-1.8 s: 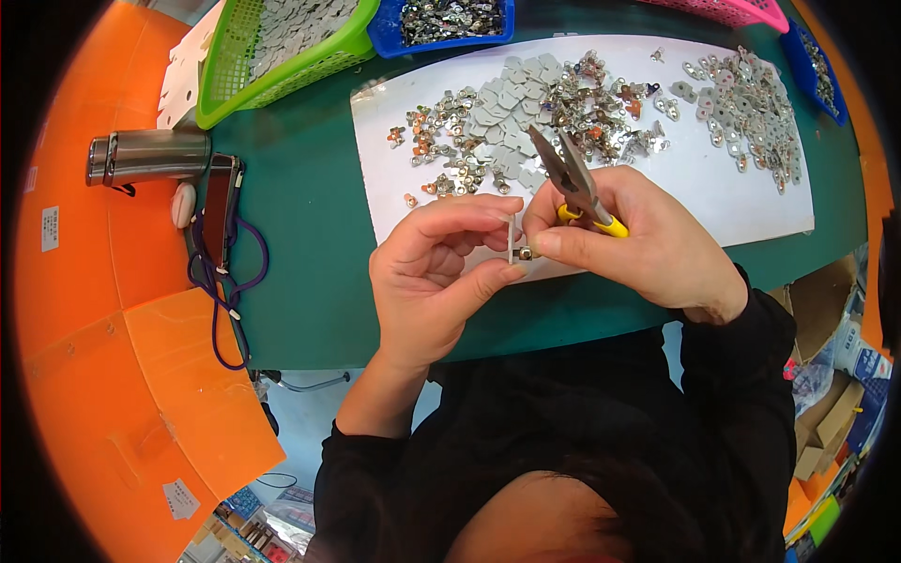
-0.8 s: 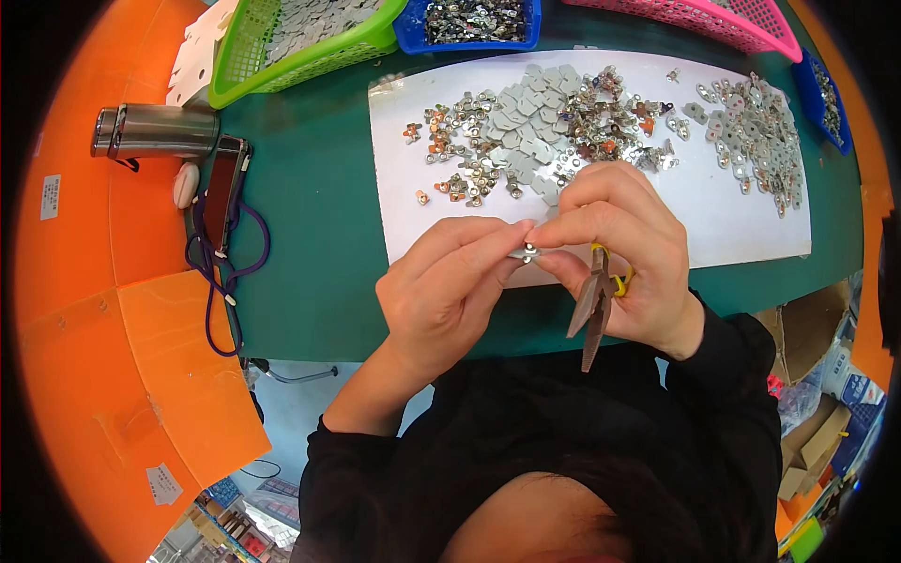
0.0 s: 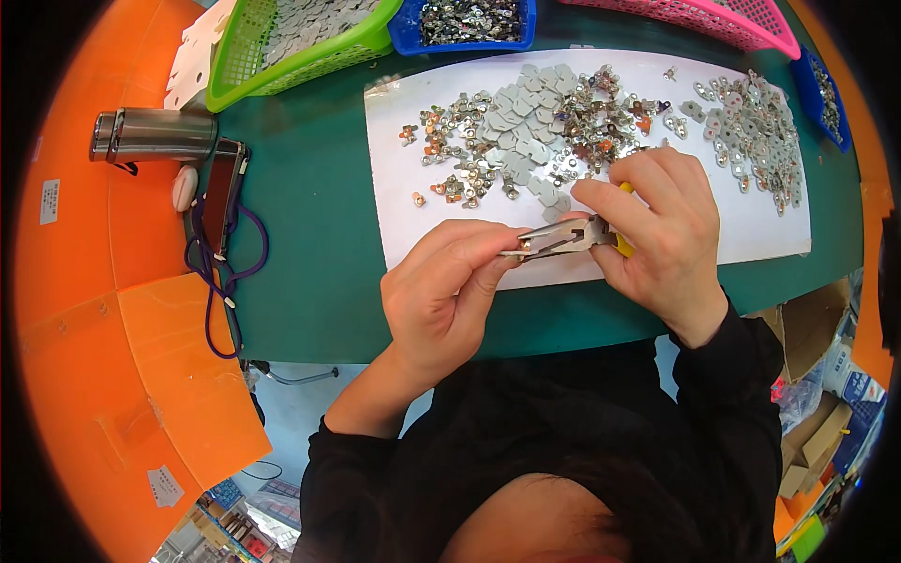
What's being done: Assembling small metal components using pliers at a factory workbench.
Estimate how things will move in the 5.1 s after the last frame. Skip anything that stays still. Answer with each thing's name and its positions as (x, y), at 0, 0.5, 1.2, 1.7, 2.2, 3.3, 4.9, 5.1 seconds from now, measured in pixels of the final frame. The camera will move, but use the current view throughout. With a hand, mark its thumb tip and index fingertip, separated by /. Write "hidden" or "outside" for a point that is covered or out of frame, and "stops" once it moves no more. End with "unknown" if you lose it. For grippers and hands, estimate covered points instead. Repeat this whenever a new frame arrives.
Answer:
yellow-handled needle-nose pliers: (591, 232) (582, 239) (589, 266) (579, 271) (573, 287) (582, 257) (566, 256) (555, 265)
small flat grey plate: (515, 253) (502, 240) (461, 224) (492, 247) (498, 262) (498, 242) (472, 240) (470, 247)
small shiny metal clip: (525, 246) (510, 243) (483, 224) hidden hidden hidden hidden hidden
left hand: (507, 251)/(513, 232) (500, 245)/(519, 216) (461, 224)/(499, 217) (501, 242)/(516, 245) (509, 255)/(512, 262) (507, 239)/(507, 259) (476, 237)/(505, 261) (467, 252)/(504, 265)
right hand: (602, 220)/(591, 194) (589, 238)/(586, 223) (560, 280)/(592, 285) (555, 309)/(611, 331) (549, 328)/(609, 352) (576, 271)/(602, 262) (568, 266)/(588, 255) (554, 287)/(577, 279)

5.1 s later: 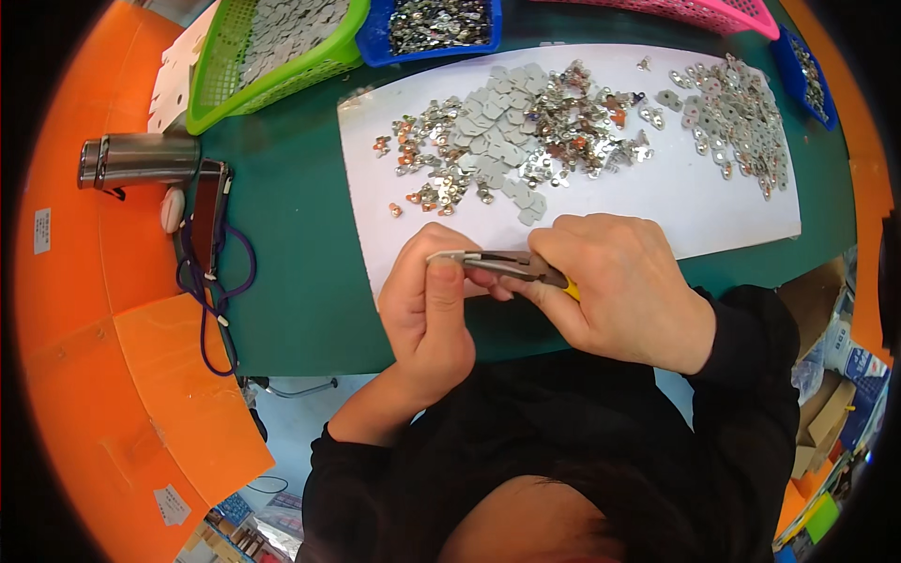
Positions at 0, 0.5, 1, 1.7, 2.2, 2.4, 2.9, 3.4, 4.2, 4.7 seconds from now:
yellow-handled needle-nose pliers: (536, 267) (543, 257) (656, 197) (617, 170) (618, 178) (638, 183) (621, 249) (614, 270) (610, 234) (603, 243)
small flat grey plate: (446, 256) (457, 243) (419, 249) (508, 247) (504, 245) (520, 244) (553, 263) (546, 266) (521, 253) (532, 268)
small shiny metal clip: hidden hidden hidden hidden hidden (587, 176) (546, 247) (541, 260) (531, 245) (541, 262)
left hand: (442, 262)/(482, 272) (455, 248)/(486, 265) (396, 243)/(443, 264) (509, 250)/(512, 260) (504, 246)/(511, 259) (520, 251)/(522, 255) (546, 270)/(552, 255) (529, 267)/(540, 245) (516, 255)/(525, 238) (519, 267)/(531, 251)
right hand: (536, 290)/(559, 280) (558, 266)/(568, 255) (656, 203)/(642, 176) (616, 182)/(614, 156) (623, 181)/(608, 154) (623, 183)/(606, 162) (584, 256)/(570, 235) (569, 262)/(563, 247) (630, 234)/(598, 198) (609, 224)/(597, 205)

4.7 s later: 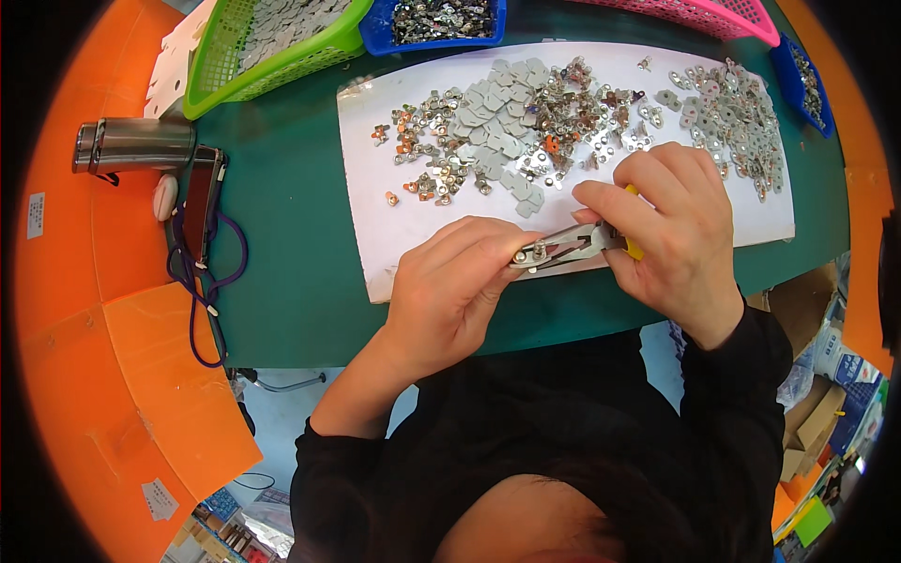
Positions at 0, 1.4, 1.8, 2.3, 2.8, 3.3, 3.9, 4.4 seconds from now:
yellow-handled needle-nose pliers: (600, 236) (593, 240) (585, 248) (576, 246) (597, 242) (596, 274) (583, 276) (571, 270)
small flat grey plate: (528, 259) (520, 260) (500, 273) (503, 261) (488, 258) (505, 263) (507, 275) (499, 258)
small shiny metal clip: (538, 253) (530, 255) (509, 267) (513, 255) (495, 252) (510, 256) hidden hidden
left hand: (515, 257)/(527, 242) (506, 249)/(503, 232) (499, 251)/(502, 241) (496, 250)/(502, 241) (469, 248)/(474, 240) (479, 262)/(487, 250) (497, 262)/(497, 256) (490, 253)/(486, 261)
right hand: (606, 218)/(595, 198) (603, 215)/(598, 198) (592, 228)/(580, 210) (590, 225)/(567, 203) (591, 260)/(588, 245) (576, 305)/(584, 303) (566, 314)/(583, 322) (567, 292)/(594, 292)

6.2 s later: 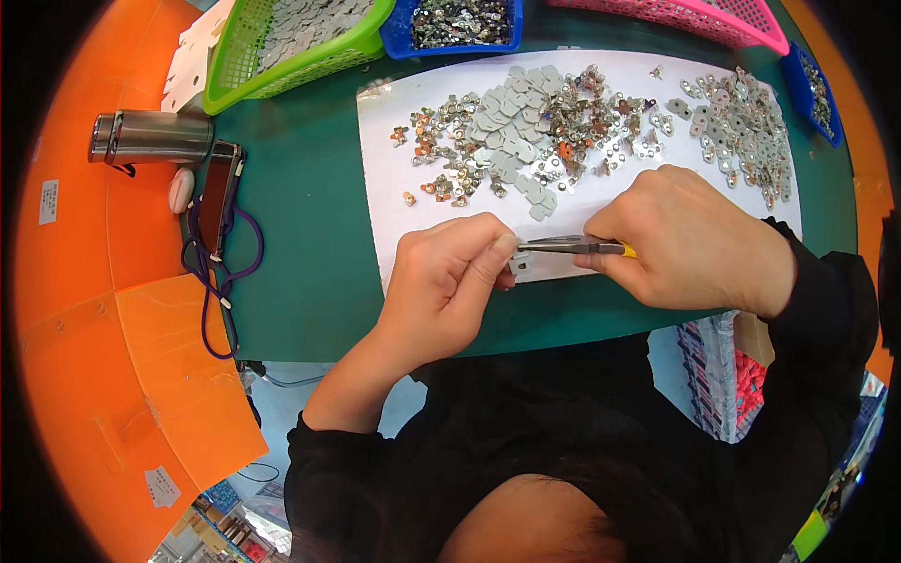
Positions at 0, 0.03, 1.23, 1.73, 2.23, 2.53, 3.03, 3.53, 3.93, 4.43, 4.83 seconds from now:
yellow-handled needle-nose pliers: (587, 246) (588, 244) (703, 243) (693, 279) (762, 199) (639, 184) (652, 196) (685, 208) (682, 207) (673, 221) (665, 213)
small flat grey plate: (512, 245) (512, 243) (624, 219) (645, 232) hidden hidden hidden hidden hidden hidden hidden
small flat grey plate: hidden hidden hidden hidden hidden hidden hidden (526, 192) (544, 191) (592, 214) (591, 214)
small shiny metal clip: hidden hidden hidden hidden hidden hidden hidden (624, 210) (620, 214) (608, 215) (603, 218)
left hand: (505, 246)/(503, 264) (504, 242)/(503, 263) (604, 224)/(616, 218) (627, 222)/(636, 212) (490, 183)/(501, 173) (486, 182)/(490, 168) (533, 214)/(523, 181) (525, 207)/(518, 182) (529, 200)/(518, 185) (577, 236)/(571, 227) (575, 236)/(575, 230)
right hand: (599, 256)/(625, 249) (598, 255)/(625, 250) (636, 227)/(652, 212) (674, 231)/(685, 226) (740, 179)/(735, 143) (642, 187)/(626, 156) (655, 197)/(631, 172) (625, 225)/(626, 213) (617, 224)/(619, 208) (611, 216)/(613, 204) (608, 218)/(609, 209)

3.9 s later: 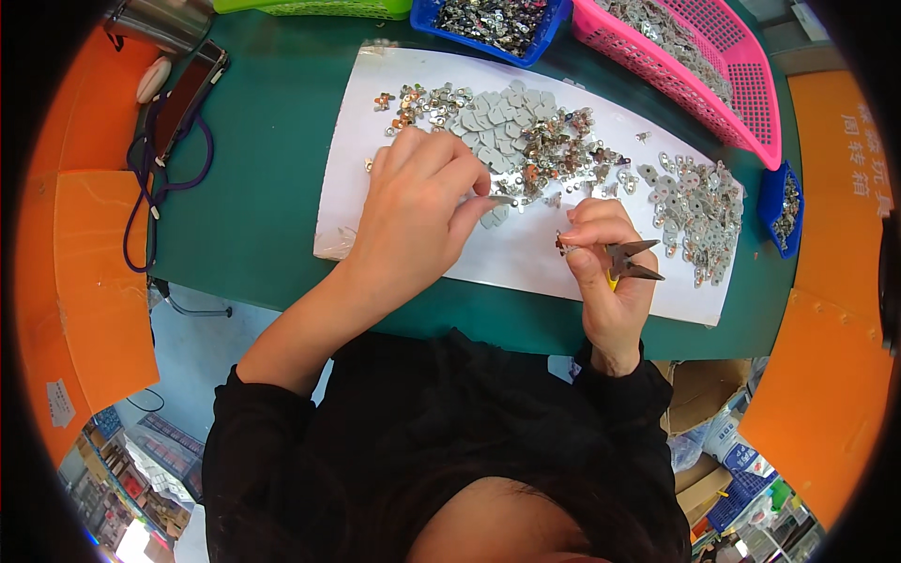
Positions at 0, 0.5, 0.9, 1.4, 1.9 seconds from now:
yellow-handled needle-nose pliers: (619, 259) (607, 267) (603, 259) (615, 265) (604, 277)
small flat grey plate: (498, 200) (536, 236) (535, 236) (549, 250) (537, 274)
small shiny metal clip: (562, 245) (550, 242) (545, 243) (560, 257) (540, 260)
left hand: (481, 203)/(477, 187) (515, 251)/(514, 241) (513, 250)/(515, 245) (532, 284)/(530, 256) (533, 293)/(543, 237)
right hand: (555, 253)/(562, 240) (553, 244)/(558, 234) (549, 245)/(553, 237) (560, 255)/(562, 245) (540, 272)/(541, 259)

